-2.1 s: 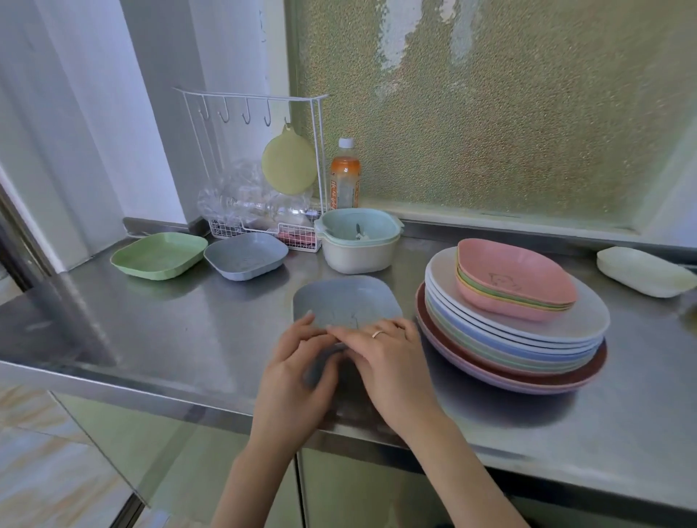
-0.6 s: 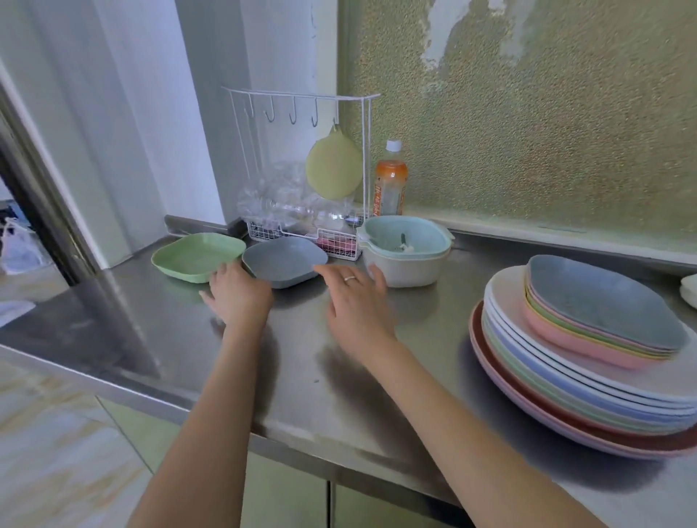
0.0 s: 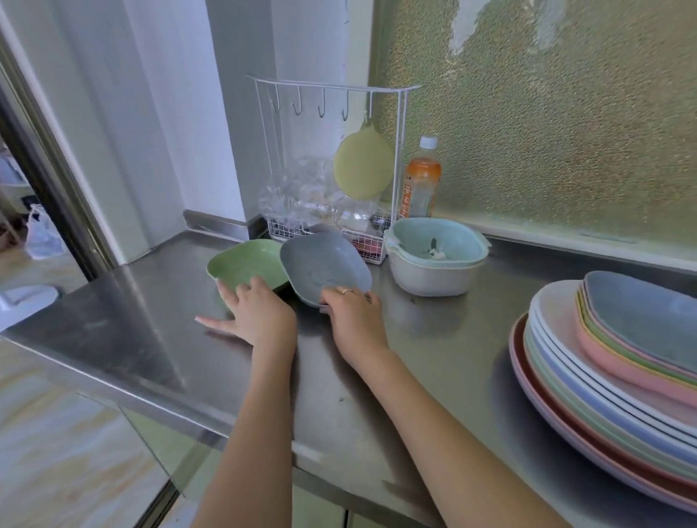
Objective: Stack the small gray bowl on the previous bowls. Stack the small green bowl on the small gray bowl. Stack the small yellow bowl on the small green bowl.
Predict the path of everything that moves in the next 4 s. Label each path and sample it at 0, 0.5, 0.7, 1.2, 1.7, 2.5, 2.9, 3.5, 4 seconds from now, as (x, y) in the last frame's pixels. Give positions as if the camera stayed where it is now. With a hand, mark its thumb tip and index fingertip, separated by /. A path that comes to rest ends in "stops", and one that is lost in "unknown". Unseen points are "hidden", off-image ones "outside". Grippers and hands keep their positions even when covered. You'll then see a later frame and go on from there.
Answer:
small gray bowl: (325, 267) (451, 344) outside outside hidden hidden hidden hidden hidden
small green bowl: (251, 265) (367, 355) (443, 368) (476, 373) (478, 373) (695, 289) outside (682, 322) outside
stack of small pink and pastel bowls: (634, 365) (634, 365) (634, 365) (634, 365) (634, 365) (634, 365) (634, 365) (662, 376) outside
stack of large round plates: (615, 403) (615, 403) (615, 403) (615, 403) (615, 403) (615, 403) (615, 403) (615, 403) outside
left hand: (259, 311)/(267, 299) (371, 380)/(368, 388) (430, 392)/(424, 401) (452, 399)/(444, 412) (449, 392)/(450, 407) (453, 394)/(442, 327) (519, 337)/(516, 294) (593, 284)/(582, 265) (609, 317)/(597, 318)
right hand: (334, 307)/(325, 315) (435, 359)/(422, 355) (566, 337)/(544, 316) (651, 335)/(628, 331) (629, 358)/(623, 343) (675, 367)/(641, 328) (694, 345)/(674, 358) outside outside

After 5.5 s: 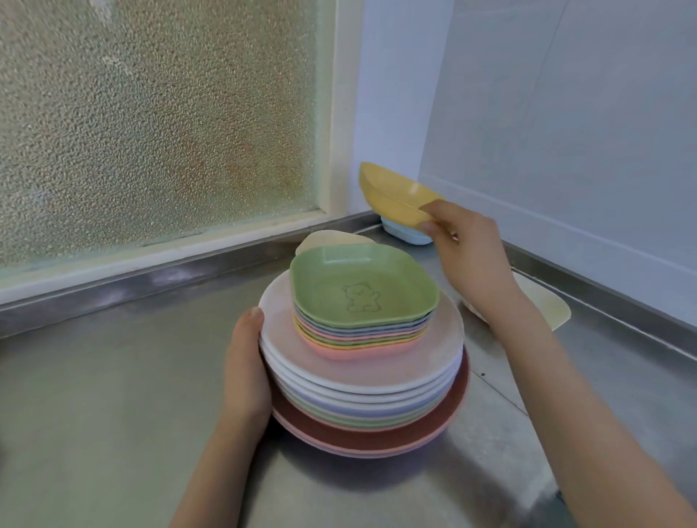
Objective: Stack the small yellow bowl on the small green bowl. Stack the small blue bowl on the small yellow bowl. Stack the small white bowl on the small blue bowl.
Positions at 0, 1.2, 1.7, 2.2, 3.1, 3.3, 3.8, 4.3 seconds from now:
small yellow bowl: (399, 196) (355, 301) stops
small blue bowl: (405, 232) (415, 221) (412, 232) (370, 210) (354, 272) stops
small white bowl: (539, 302) (539, 302) (539, 302) (539, 302) (539, 302) (539, 302) (523, 302) (491, 298)
small white bowl: (330, 238) hidden hidden (250, 269) (217, 300) stops
right hand: (425, 224)/(419, 224) (416, 242)/(412, 224) (420, 250)/(409, 249) (421, 247)/(411, 247) (436, 305)/(419, 310) (427, 294)/(413, 313) (491, 313)/(485, 289) (498, 319)/(479, 307)

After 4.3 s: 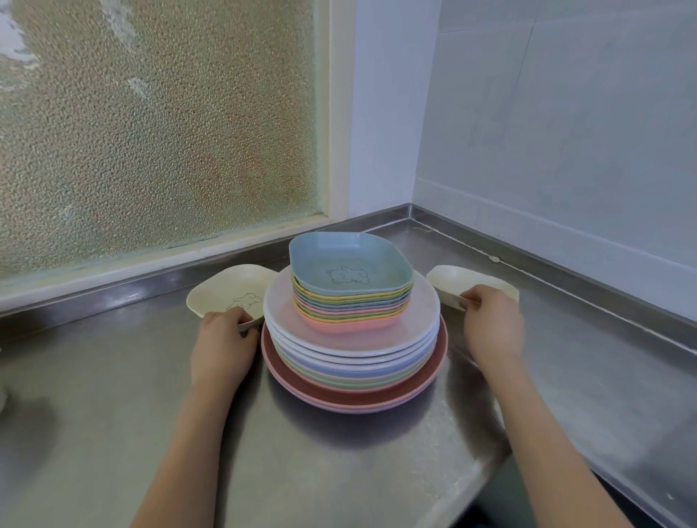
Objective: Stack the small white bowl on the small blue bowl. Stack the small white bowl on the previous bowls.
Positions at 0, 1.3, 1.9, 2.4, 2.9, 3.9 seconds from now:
small white bowl: (472, 286) (346, 258) (355, 261) hidden hidden hidden
small white bowl: (232, 292) (232, 290) (324, 198) (355, 251) (353, 254) (343, 256)
left hand: (249, 328)/(252, 330) (239, 323)/(244, 326) (302, 237)/(306, 230) (331, 268)/(334, 273) (306, 220)/(322, 215) (255, 297)/(283, 287)
right hand: (477, 305)/(462, 294) (354, 280)/(356, 288) (428, 242)/(424, 218) (420, 259)/(412, 246) (410, 218)/(399, 212) (415, 279)/(396, 284)

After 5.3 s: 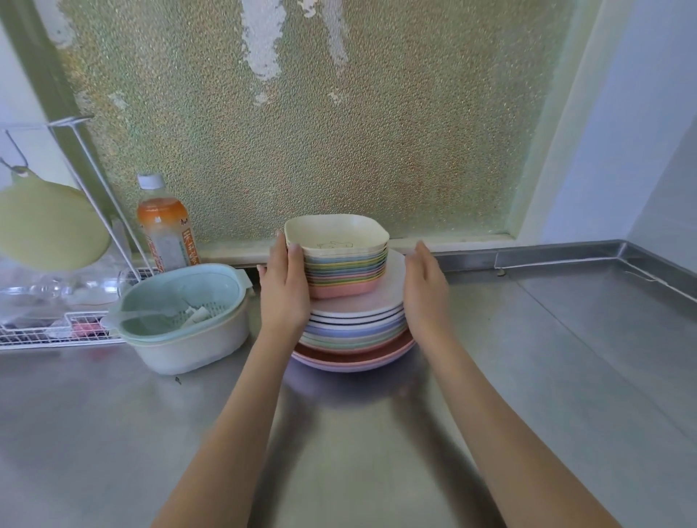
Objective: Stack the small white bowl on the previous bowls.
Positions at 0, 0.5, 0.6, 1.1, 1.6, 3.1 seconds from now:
left hand: (290, 244)/(283, 229) (300, 247)/(307, 229) (299, 247)/(303, 223) (289, 234)/(283, 218) (287, 228)/(286, 215) (289, 230)/(291, 218)
right hand: (414, 255)/(419, 238) (388, 232)/(390, 205) (386, 236)/(383, 204) (381, 220)/(372, 215) (391, 219)/(381, 213) (376, 223)/(376, 213)

